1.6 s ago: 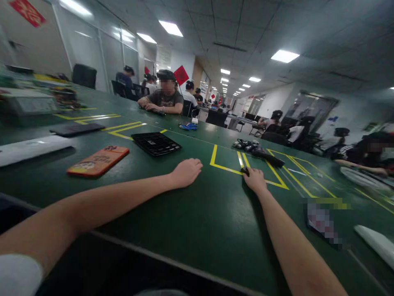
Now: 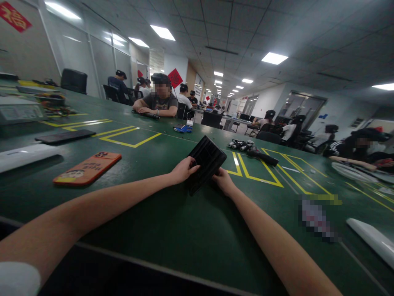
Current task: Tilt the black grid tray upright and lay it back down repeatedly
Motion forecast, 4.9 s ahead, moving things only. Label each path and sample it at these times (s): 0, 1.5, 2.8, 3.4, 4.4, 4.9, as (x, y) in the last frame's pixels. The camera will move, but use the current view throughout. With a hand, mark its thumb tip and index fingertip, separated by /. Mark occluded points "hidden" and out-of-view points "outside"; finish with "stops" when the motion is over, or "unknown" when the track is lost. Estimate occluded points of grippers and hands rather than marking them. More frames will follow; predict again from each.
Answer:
black grid tray: (204, 164) (206, 170) (207, 170) (207, 170) (172, 147) (152, 148)
small glossy black device: hidden hidden hidden hidden (227, 168) (248, 173)
left hand: (198, 167)/(196, 163) (187, 160)/(186, 166) (193, 172)/(198, 170) (196, 170)/(195, 170) (172, 150)/(163, 150) (164, 147)/(168, 144)
right hand: (206, 175)/(205, 168) (204, 179)/(201, 165) (205, 179)/(202, 166) (205, 178)/(201, 166) (227, 172)/(228, 157) (229, 169)/(232, 158)

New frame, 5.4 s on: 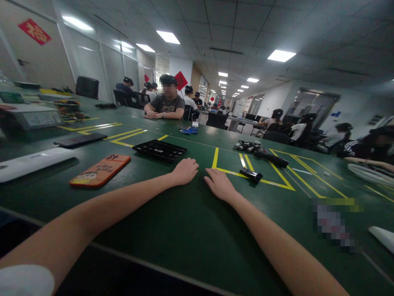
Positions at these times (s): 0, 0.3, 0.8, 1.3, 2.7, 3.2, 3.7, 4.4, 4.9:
black grid tray: (160, 150) (160, 150) (160, 150) (162, 152) (214, 172) stops
left hand: (198, 172)/(198, 171) (216, 203)/(218, 198) (186, 171)/(188, 174) (167, 147)/(168, 149) (203, 178)/(201, 171) (186, 168)/(188, 163) (198, 172)/(199, 171) (198, 171)/(200, 171) (200, 171)/(197, 174)
right hand: (205, 177)/(204, 170) (245, 171)/(247, 167) (245, 174)/(248, 171) (245, 175)/(248, 171) (210, 180)/(206, 167) (211, 183)/(208, 166) unknown

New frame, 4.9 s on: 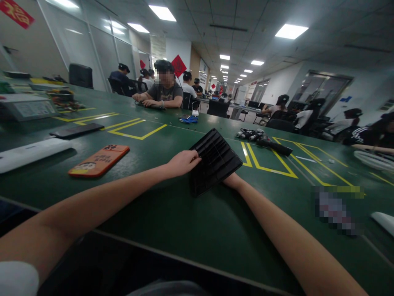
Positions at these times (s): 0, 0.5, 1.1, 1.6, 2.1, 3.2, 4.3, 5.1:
black grid tray: (214, 161) (213, 161) (155, 137) (154, 137) (154, 137) (156, 137) (207, 160) (209, 163)
left hand: (200, 160)/(197, 162) (203, 168)/(199, 160) (161, 136)/(152, 139) (194, 157)/(201, 156) (210, 178)/(212, 173) (164, 137)/(156, 137) (199, 165)/(197, 159) (194, 153)/(188, 158)
right hand: (211, 170)/(207, 154) (209, 169)/(205, 153) (255, 162)/(258, 156) (203, 170)/(202, 162) (254, 163)/(256, 158) (253, 163)/(255, 158) (207, 171)/(203, 160) unknown

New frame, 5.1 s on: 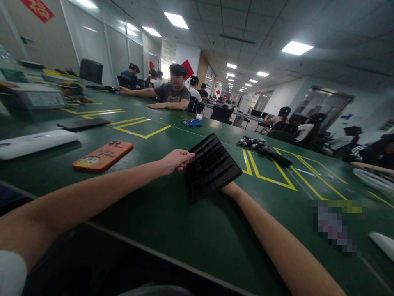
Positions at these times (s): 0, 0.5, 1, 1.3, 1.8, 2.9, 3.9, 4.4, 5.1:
black grid tray: (212, 167) (212, 167) (212, 168) (212, 167) (212, 167) (154, 136) (158, 138) stops
left hand: (197, 156)/(191, 160) (201, 164)/(196, 165) (201, 165)/(196, 165) (200, 161)/(193, 168) (196, 161)/(193, 161) (163, 138)/(153, 138) (213, 200)/(217, 190) (189, 164)/(191, 166) (152, 130)/(154, 130)

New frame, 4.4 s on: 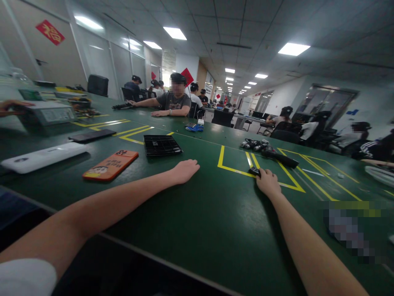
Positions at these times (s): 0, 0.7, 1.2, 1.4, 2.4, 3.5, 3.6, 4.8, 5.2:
black grid tray: (163, 146) (163, 146) (165, 147) (166, 147) (213, 172) stops
small glossy black device: (255, 172) (254, 172) (253, 171) (243, 171) hidden hidden hidden hidden hidden
left hand: (193, 169)/(195, 172) (156, 137)/(158, 138) unknown
right hand: (257, 175)/(259, 169) (257, 175)/(258, 169) (255, 174)/(256, 169) (245, 174)/(245, 168) unknown

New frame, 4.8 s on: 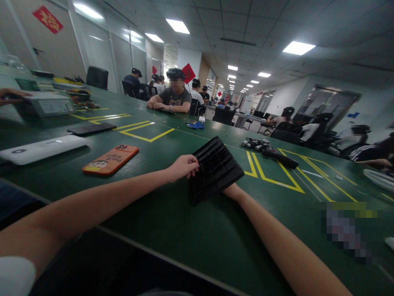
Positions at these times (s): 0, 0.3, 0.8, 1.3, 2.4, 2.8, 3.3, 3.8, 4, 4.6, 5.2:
black grid tray: (214, 169) (214, 169) (212, 166) (165, 139) (162, 140) (162, 140) (162, 141) (161, 140) (173, 139) (217, 165) (222, 171)
left hand: (198, 167)/(197, 167) (200, 170)/(198, 165) (205, 176)/(201, 163) (175, 141)/(164, 141) (220, 188)/(222, 184) (197, 160)/(196, 161) (173, 138)/(168, 138) (170, 141)/(162, 142) (175, 141)/(167, 144) (209, 169)/(207, 164) (195, 166)/(199, 164)
right hand: (211, 178)/(207, 162) (210, 178)/(207, 161) (206, 175)/(201, 162) (257, 171)/(256, 159) (257, 173)/(259, 168) (257, 174)/(258, 169) (257, 174)/(258, 169) (257, 174)/(256, 168) (252, 173)/(251, 166) (219, 176)/(215, 167) (216, 178)/(214, 163)

